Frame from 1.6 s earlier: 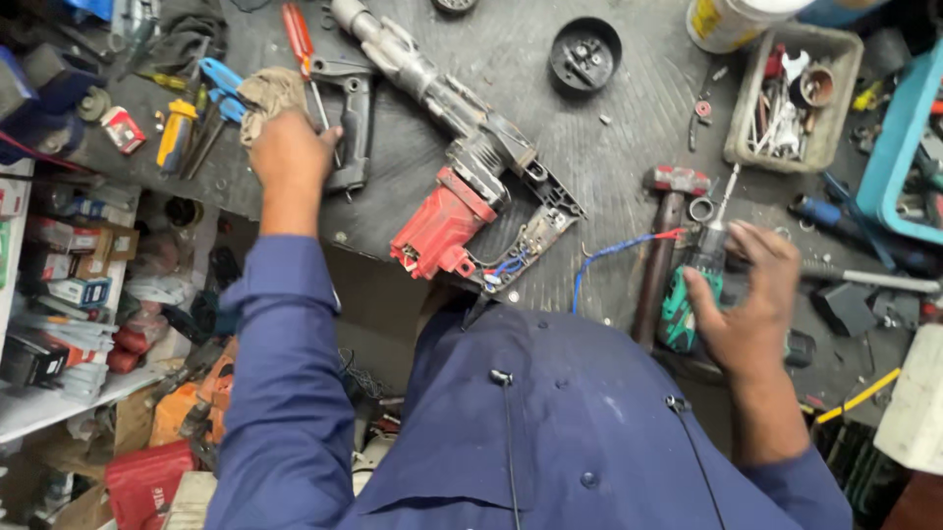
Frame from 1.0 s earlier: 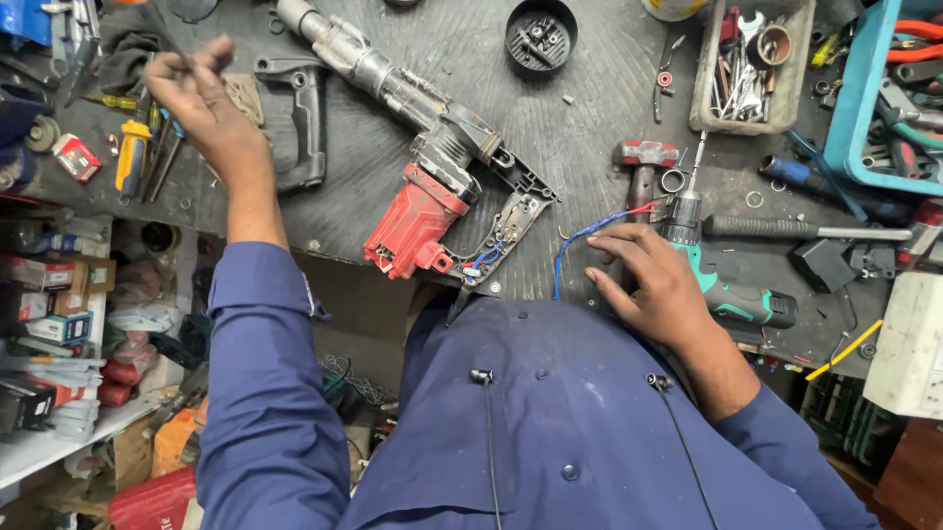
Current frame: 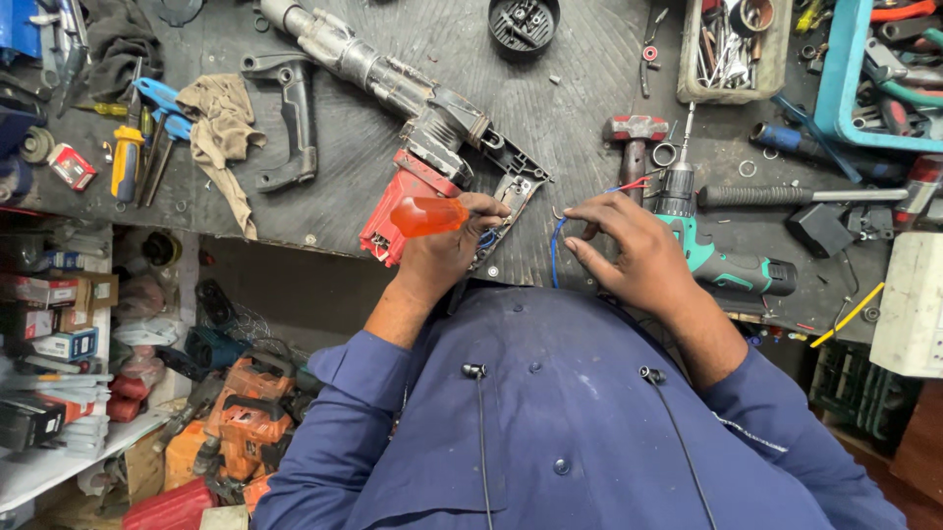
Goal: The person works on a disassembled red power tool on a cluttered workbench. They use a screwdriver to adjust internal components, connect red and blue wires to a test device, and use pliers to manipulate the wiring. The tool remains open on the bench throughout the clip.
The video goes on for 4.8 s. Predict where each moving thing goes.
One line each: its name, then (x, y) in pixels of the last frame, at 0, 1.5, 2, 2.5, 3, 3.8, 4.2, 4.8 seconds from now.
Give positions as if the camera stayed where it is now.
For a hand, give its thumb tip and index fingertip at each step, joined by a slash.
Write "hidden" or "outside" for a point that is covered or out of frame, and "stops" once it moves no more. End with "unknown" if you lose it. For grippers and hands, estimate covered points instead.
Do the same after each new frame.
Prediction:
orange-handled long screwdriver: (446, 216) (536, 216) (537, 218) (538, 221) (559, 268) (535, 210) (532, 202) (550, 215)
left hand: (490, 214)/(495, 209) (510, 227)/(518, 212) (498, 219)/(512, 179) (484, 230)/(499, 203) (517, 242)/(546, 228) (524, 226)/(507, 210) (516, 224)/(509, 209) (520, 228)/(516, 197)
right hand: (571, 246)/(571, 215) (549, 232)/(519, 205) (573, 189)/(551, 207) (597, 207)/(570, 237) (577, 240)/(554, 268) (505, 243)/(514, 223) (519, 227)/(511, 208) (524, 223)/(517, 206)

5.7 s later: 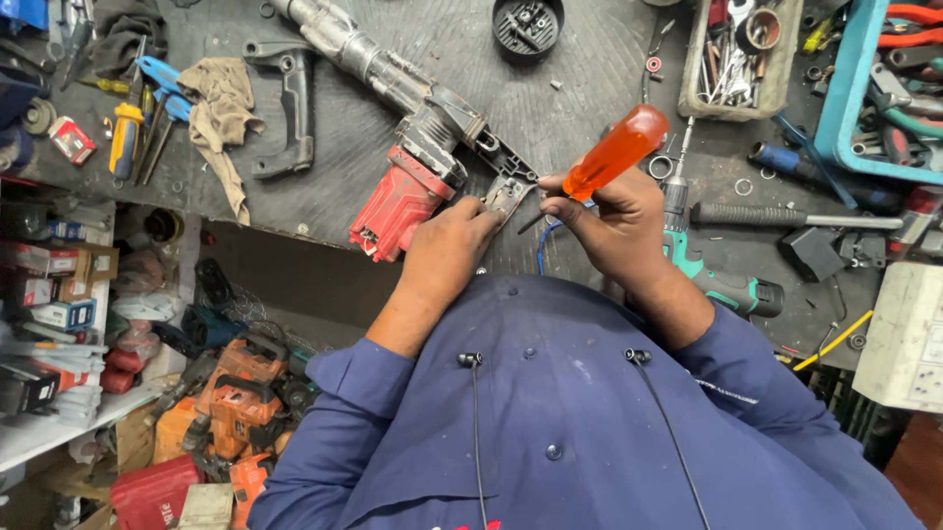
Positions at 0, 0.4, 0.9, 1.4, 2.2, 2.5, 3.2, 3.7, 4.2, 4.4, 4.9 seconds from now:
orange-handled long screwdriver: (586, 177) (583, 164) (608, 110) (534, 130) (489, 165) (487, 169) (557, 244) (539, 237) (520, 231) (514, 251) hidden
left hand: (495, 230)/(498, 221) (493, 230)/(480, 225) (456, 233)/(454, 228) (497, 227)/(494, 204) (488, 218)/(482, 206) (484, 217)/(480, 203) (484, 229)/(470, 212) (484, 244)/(481, 209) (495, 231)/(498, 217) (460, 193)/(466, 166) (485, 266)/(489, 227)
right hand: (541, 211)/(550, 186) (556, 191)/(560, 176) (590, 155)/(584, 142) (509, 165)/(500, 158) (466, 194)/(465, 188) (464, 196)/(465, 192) (543, 265)/(539, 248) (505, 217)/(537, 243) (481, 263)/(492, 241) (489, 299)/(496, 257) (479, 267)/(467, 229)

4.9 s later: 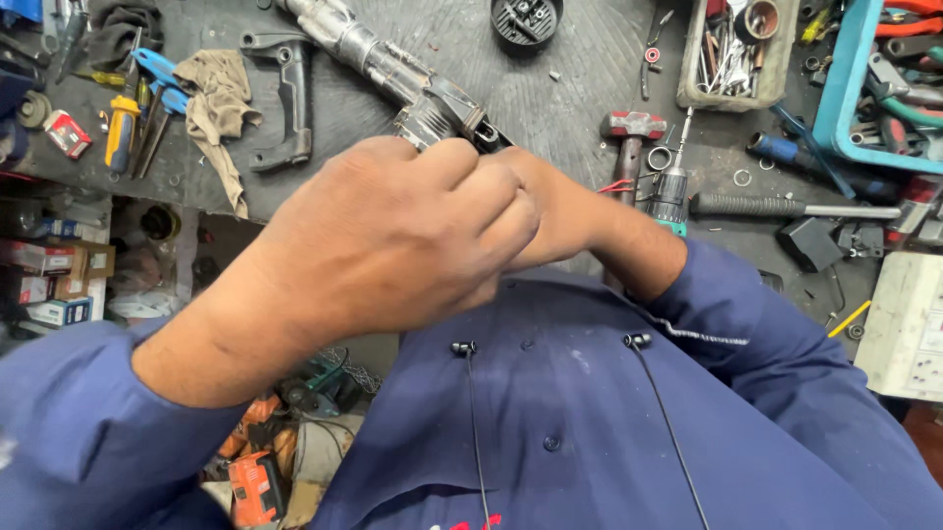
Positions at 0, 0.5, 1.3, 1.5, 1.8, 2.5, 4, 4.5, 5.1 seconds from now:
orange-handled long screwdriver: hidden hidden (513, 207) (511, 208) (508, 208) (497, 208) (484, 224) (510, 199) (630, 99)
left hand: (484, 252)/(488, 213) (517, 261)/(515, 206) (469, 220)/(475, 155) (493, 272)/(538, 210) (489, 196)/(467, 178) (472, 231)/(498, 200) (455, 222)/(503, 191) (465, 172)/(451, 168) (500, 224)/(487, 190)
right hand: (477, 257)/(465, 218) (489, 251)/(471, 213) (501, 214)/(487, 212) (497, 224)/(497, 220) (496, 217)/(493, 200) (503, 219)/(497, 206) (502, 215)/(484, 205) (517, 204)/(506, 196) (576, 139)/(567, 130)

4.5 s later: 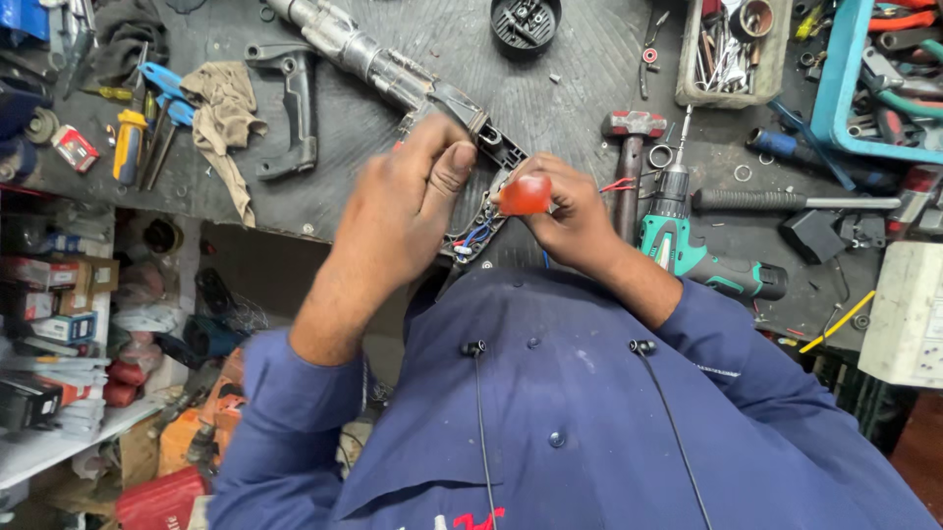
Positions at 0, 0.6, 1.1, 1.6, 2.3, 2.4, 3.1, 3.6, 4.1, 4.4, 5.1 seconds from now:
orange-handled long screwdriver: (520, 197) (636, 97) (721, 48) (578, 80) stops
left hand: (476, 173)/(461, 169) (507, 224)/(493, 192) (510, 223)/(506, 234) (500, 224)/(531, 258) (522, 229)/(522, 250) (524, 228)/(522, 250) (523, 101)/(524, 92) (523, 77)/(533, 68) (479, 224)/(474, 225) (490, 224)/(477, 221) (492, 223)/(477, 206)
right hand: (523, 204)/(513, 196) (580, 139)/(571, 130) (669, 89)/(662, 72) (581, 174)/(587, 136) (534, 247)/(535, 227) (534, 247)/(536, 228) (566, 193)/(571, 152) (588, 183)/(598, 153) (525, 251)/(498, 214) (518, 274)/(501, 226) (514, 286)/(519, 216)

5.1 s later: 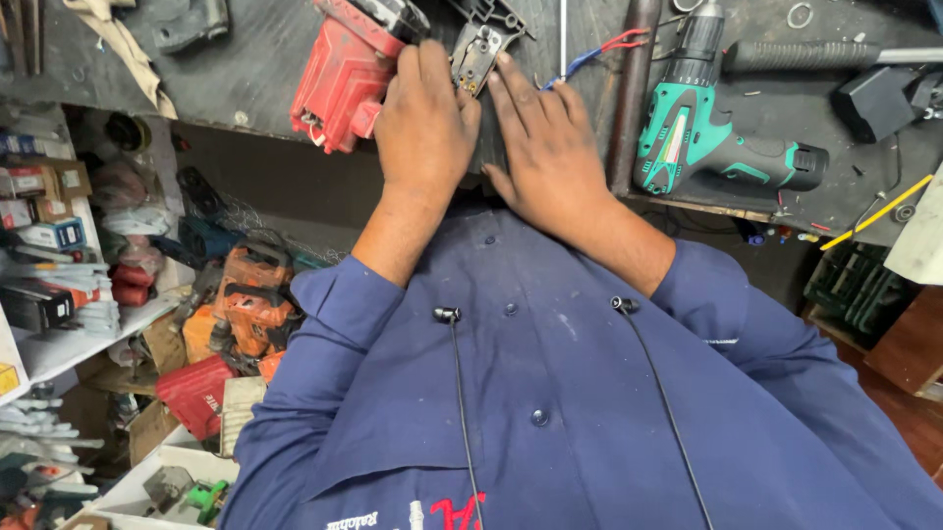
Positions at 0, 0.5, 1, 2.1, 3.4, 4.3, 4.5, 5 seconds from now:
left hand: (463, 93)/(440, 71) (474, 85)/(447, 34) (456, 97)/(465, 66) (489, 87)/(493, 65) (423, 98)/(455, 62) (444, 79)/(466, 42) (436, 84)/(466, 38) (424, 76)/(463, 35)
right hand: (491, 174)/(494, 82) (494, 170)/(487, 76) (491, 169)/(487, 76) (497, 166)/(512, 89) (447, 93)/(463, 92) (444, 93)/(453, 95) (439, 96)/(449, 99) (432, 105)/(440, 99)

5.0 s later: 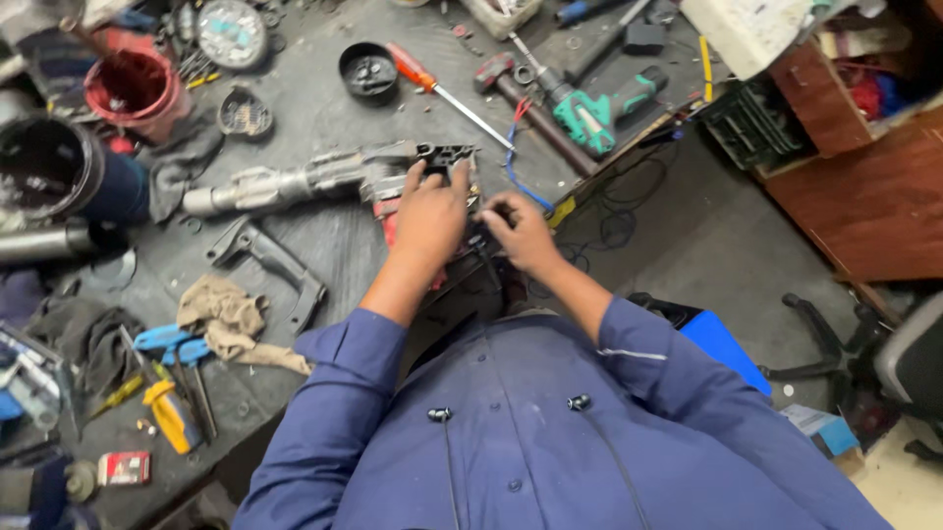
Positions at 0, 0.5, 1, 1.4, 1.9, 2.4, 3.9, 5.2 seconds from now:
yellow and grey handled screwdriver: (167, 405) (167, 405) (167, 405) (160, 398) (234, 434) (480, 307) (486, 262) (494, 268)
left hand: (462, 188)/(466, 149) (363, 251)/(352, 212) (138, 456)/(84, 458) (186, 382)/(137, 392) (273, 385)/(276, 375) (494, 284)/(481, 288) (506, 257)/(488, 259) (507, 267)/(488, 259)
right hand: (473, 204)/(474, 199) (488, 235)/(481, 218) (491, 229)/(484, 227) (483, 222)/(472, 212) (486, 236)/(476, 231) (479, 207)/(476, 208) (519, 257)/(503, 229) (512, 240)/(503, 237)

